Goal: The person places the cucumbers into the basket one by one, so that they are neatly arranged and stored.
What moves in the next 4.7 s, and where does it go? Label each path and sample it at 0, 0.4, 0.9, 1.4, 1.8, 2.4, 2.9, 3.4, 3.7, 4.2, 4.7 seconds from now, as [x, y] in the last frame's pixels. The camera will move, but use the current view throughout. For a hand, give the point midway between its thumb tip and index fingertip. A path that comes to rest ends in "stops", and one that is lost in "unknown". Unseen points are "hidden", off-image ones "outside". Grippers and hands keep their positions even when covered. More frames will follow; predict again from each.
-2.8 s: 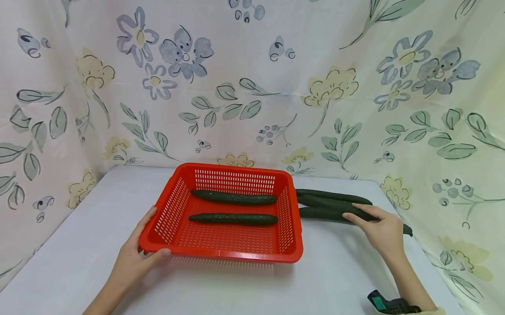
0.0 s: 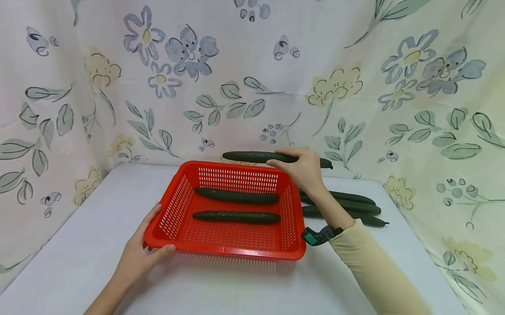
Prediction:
dark green cucumber: [277, 158] [253, 158] [240, 165] [238, 177] [233, 185] [233, 208] stops
right hand: [270, 158] [246, 156] [232, 163] [231, 176] [228, 185] [229, 178] [230, 172] [241, 173] [264, 182] [294, 198] [324, 196]

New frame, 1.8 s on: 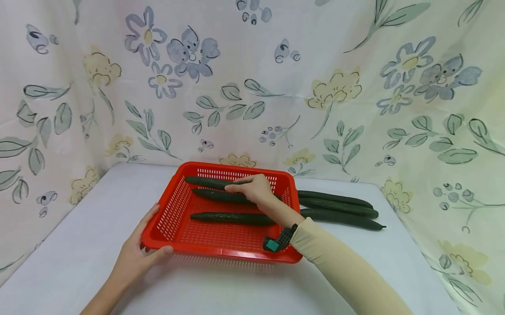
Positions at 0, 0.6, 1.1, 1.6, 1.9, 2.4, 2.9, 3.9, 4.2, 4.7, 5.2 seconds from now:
dark green cucumber: [232, 186] [232, 210] stops
right hand: [227, 186] [228, 179] [229, 174] [240, 175] [263, 184] [293, 200] [323, 198] [338, 216] stops

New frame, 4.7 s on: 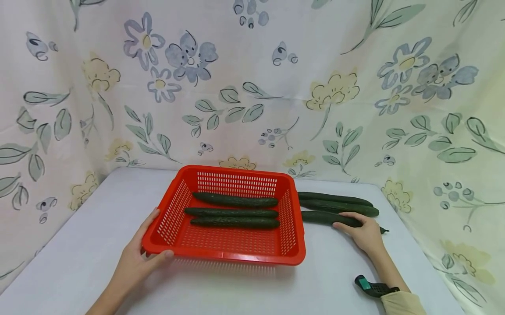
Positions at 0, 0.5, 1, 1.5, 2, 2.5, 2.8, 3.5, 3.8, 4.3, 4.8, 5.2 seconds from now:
dark green cucumber: [344, 220] [344, 220] [344, 218] [346, 214] [352, 204] [359, 194] [351, 196] [312, 181] [291, 173] [250, 163] [234, 167] [235, 178]
right hand: [338, 220] [338, 220] [340, 218] [343, 215] [356, 204] [359, 194] [351, 195] [310, 180] [288, 171] [249, 162] [231, 166] [230, 178]

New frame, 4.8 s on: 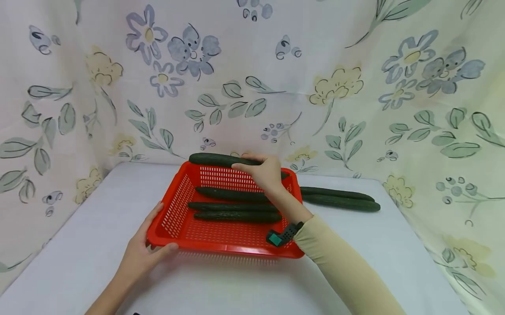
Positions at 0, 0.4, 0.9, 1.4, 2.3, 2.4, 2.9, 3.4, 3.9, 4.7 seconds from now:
dark green cucumber: [238, 162] [238, 173] [238, 199] stops
right hand: [234, 161] [233, 173] [234, 179] [234, 172] [254, 166] [261, 169] [282, 193] [299, 189] [339, 191] [339, 205]

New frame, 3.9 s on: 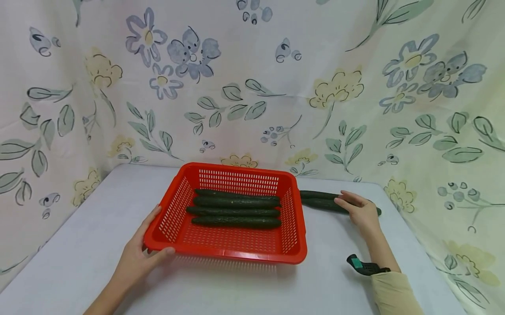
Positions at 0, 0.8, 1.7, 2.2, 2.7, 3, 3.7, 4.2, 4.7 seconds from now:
dark green cucumber: [340, 206] [341, 208] [342, 208] [341, 207] [351, 191] [355, 184] [330, 185] [296, 190] [262, 199]
right hand: [339, 195] [340, 209] [340, 209] [339, 207] [349, 191] [353, 185] [327, 184] [296, 191] [265, 199]

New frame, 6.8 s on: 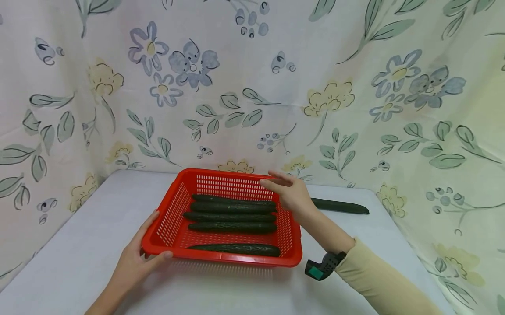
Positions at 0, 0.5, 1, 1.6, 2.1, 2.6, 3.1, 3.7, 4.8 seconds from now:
dark green cucumber: [332, 206] [332, 206] [332, 206] [332, 206] [334, 208] [333, 208] [335, 208] [339, 199] [312, 169]
right hand: [264, 177] [297, 180] [326, 192] [336, 199] [327, 208] [326, 211] [329, 208] [335, 199] [305, 170]

